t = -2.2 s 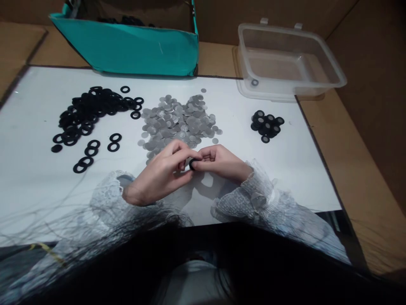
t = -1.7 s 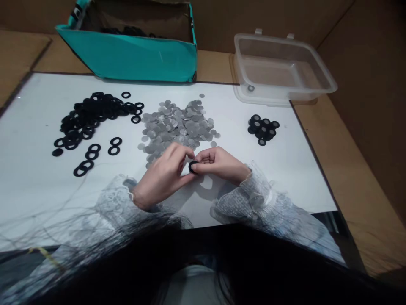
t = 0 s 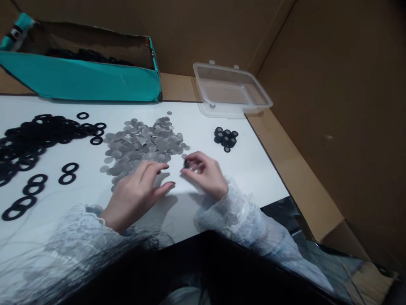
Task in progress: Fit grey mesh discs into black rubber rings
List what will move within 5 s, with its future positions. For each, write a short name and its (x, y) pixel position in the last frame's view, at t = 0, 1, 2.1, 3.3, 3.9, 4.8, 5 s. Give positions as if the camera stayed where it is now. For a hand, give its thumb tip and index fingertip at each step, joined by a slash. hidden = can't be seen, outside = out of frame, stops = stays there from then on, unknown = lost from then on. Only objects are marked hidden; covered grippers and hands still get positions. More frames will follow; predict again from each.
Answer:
black rubber ring with mesh disc: (187, 164) (229, 148) hidden hidden hidden hidden hidden
black rubber ring: (70, 168) (70, 168) (63, 159) (162, 170) (162, 171) (158, 182) (161, 180)
grey mesh disc: hidden hidden hidden (104, 174) (143, 172) (158, 187) (159, 185)
left hand: (167, 179)/(167, 168) (152, 173)/(149, 167) (76, 162)/(72, 162) (106, 175)/(103, 174) (143, 171)/(143, 172) (161, 180)/(158, 182) (163, 182)/(161, 184)
right hand: (185, 170)/(187, 163) (227, 152)/(233, 151) (163, 168)/(162, 165) (164, 171)/(165, 171) (161, 171)/(167, 171) (155, 188)/(164, 189) (157, 189)/(164, 189)

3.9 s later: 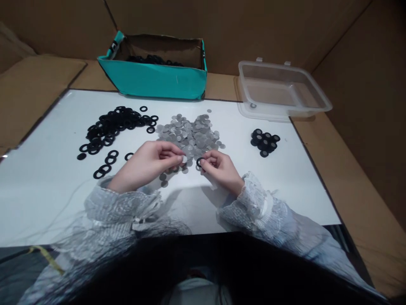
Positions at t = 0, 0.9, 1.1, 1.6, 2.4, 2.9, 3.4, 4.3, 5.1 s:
black rubber ring: (200, 162) (197, 171) (199, 169) (198, 165) (200, 167) (201, 166) (201, 164) stops
grey mesh disc: (184, 159) (194, 175) (195, 173) (197, 168) (199, 169) (200, 169) stops
left hand: (185, 159)/(184, 159) (198, 169)/(195, 171) (200, 171)/(197, 173) (198, 165)/(195, 170) (199, 168)/(195, 172) (198, 167)/(197, 170) (197, 165)/(196, 167) (201, 167)/(199, 168) (201, 168)/(198, 167)
right hand: (198, 161)/(202, 162) (193, 176)/(198, 178) (193, 177)/(199, 179) (194, 168)/(199, 169) (195, 169)/(203, 170) (195, 172)/(202, 173) (194, 167)/(203, 170) (195, 168)/(204, 173) (198, 167)/(202, 169)

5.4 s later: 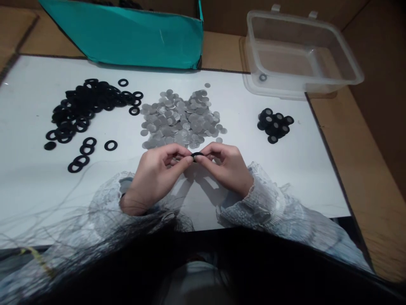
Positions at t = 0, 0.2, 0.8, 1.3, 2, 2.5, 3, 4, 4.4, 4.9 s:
black rubber ring: (197, 156) (197, 156) (198, 156) (198, 155) (197, 160) (198, 163) (197, 166) (276, 141) (277, 139) hidden
grey mesh disc: (197, 158) (196, 158) (198, 157) (197, 156) (198, 161) (198, 163) (198, 167) (276, 141) (277, 139) hidden
left hand: (194, 160)/(191, 159) (192, 158)/(191, 160) (193, 159)/(192, 160) (192, 157)/(191, 158) (194, 166)/(202, 154) (194, 168)/(199, 152) (192, 168)/(197, 158) (189, 150)/(189, 142) (184, 144)/(185, 141) (176, 140)/(176, 139)
right hand: (195, 158)/(201, 162) (194, 157)/(200, 162) (191, 158)/(201, 160) (192, 158)/(199, 158) (193, 162)/(198, 163) (194, 164)/(199, 166) (193, 171)/(199, 168) (275, 138)/(274, 141) (281, 136)/(280, 139) (281, 134)/(282, 139)

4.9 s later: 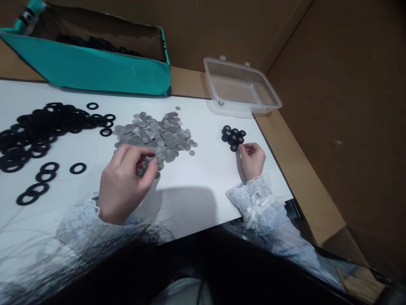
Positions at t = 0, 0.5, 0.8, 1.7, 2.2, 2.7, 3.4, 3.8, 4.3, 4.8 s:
black rubber ring: hidden hidden hidden hidden (128, 148) (165, 165) (171, 173) (171, 172) (168, 171) (170, 168)
grey mesh disc: hidden hidden hidden hidden hidden (174, 165) (171, 175) (170, 175) (168, 174) (169, 170)
left hand: (153, 157)/(153, 157) (50, 147)/(53, 146) (63, 141)/(52, 134) (38, 155)/(42, 139) (119, 147)/(125, 137) (163, 164)/(168, 158) (171, 173)/(172, 173) (172, 173)/(169, 177) (164, 171)/(163, 176) (169, 172)/(166, 168)
right hand: (240, 146)/(242, 149) (188, 159)/(190, 154) (182, 156)/(181, 154) (183, 152)/(181, 153) (187, 148)/(184, 152) (175, 165)/(174, 162) (169, 176)/(176, 176) (169, 178)/(176, 178) (168, 173)/(176, 176) (166, 169)/(174, 170)

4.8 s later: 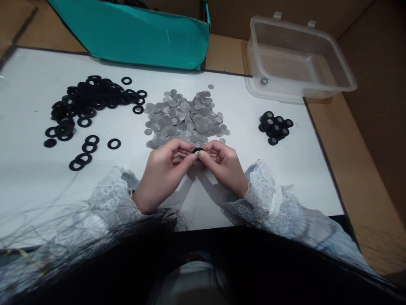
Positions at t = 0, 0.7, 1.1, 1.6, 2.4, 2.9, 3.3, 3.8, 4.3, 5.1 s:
black rubber ring: (198, 152) (199, 159) (199, 159) (198, 157) (200, 160) (200, 158) (201, 161) (203, 157) (202, 160) (198, 158)
grey mesh disc: (197, 154) hidden hidden (198, 160) (200, 162) (200, 160) (201, 164) (203, 159) (202, 162) (198, 160)
left hand: (198, 156)/(194, 152) (199, 161)/(195, 162) (199, 158)/(197, 158) (196, 158)/(196, 157) (200, 163)/(197, 164) (195, 160)/(196, 157) (198, 166)/(194, 169) (198, 161)/(196, 159) (198, 162)/(196, 164) (198, 160)/(194, 160)
right hand: (195, 154)/(202, 156) (197, 165)/(202, 166) (197, 164)/(204, 166) (193, 164)/(203, 164) (196, 166)/(206, 169) (195, 161)/(204, 163) (198, 166)/(206, 168) (197, 158)/(206, 161) (199, 163)/(204, 164) (196, 162)/(201, 163)

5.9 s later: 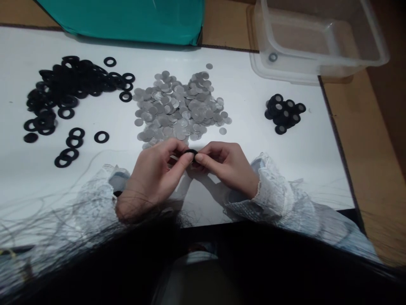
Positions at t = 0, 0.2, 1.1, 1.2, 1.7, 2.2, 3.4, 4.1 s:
black rubber ring: (192, 155) (194, 150) (194, 150) (193, 150) (191, 152) (191, 157) (193, 165) (196, 172)
grey mesh disc: (192, 157) (194, 151) (194, 151) (193, 151) (191, 152) (191, 158) (192, 165) (195, 172)
left hand: (192, 155)/(189, 159) (193, 154)/(191, 153) (192, 154)/(189, 157) (193, 154)/(190, 154) (194, 152)/(191, 154) (198, 160)/(192, 167) (199, 168)/(194, 178) (202, 175)/(198, 181)
right hand: (190, 159)/(198, 164) (193, 153)/(198, 157) (194, 158)/(197, 155) (195, 157)/(195, 150) (194, 157)/(190, 148) (192, 166)/(188, 155) (194, 180)/(190, 161) (196, 184)/(190, 171)

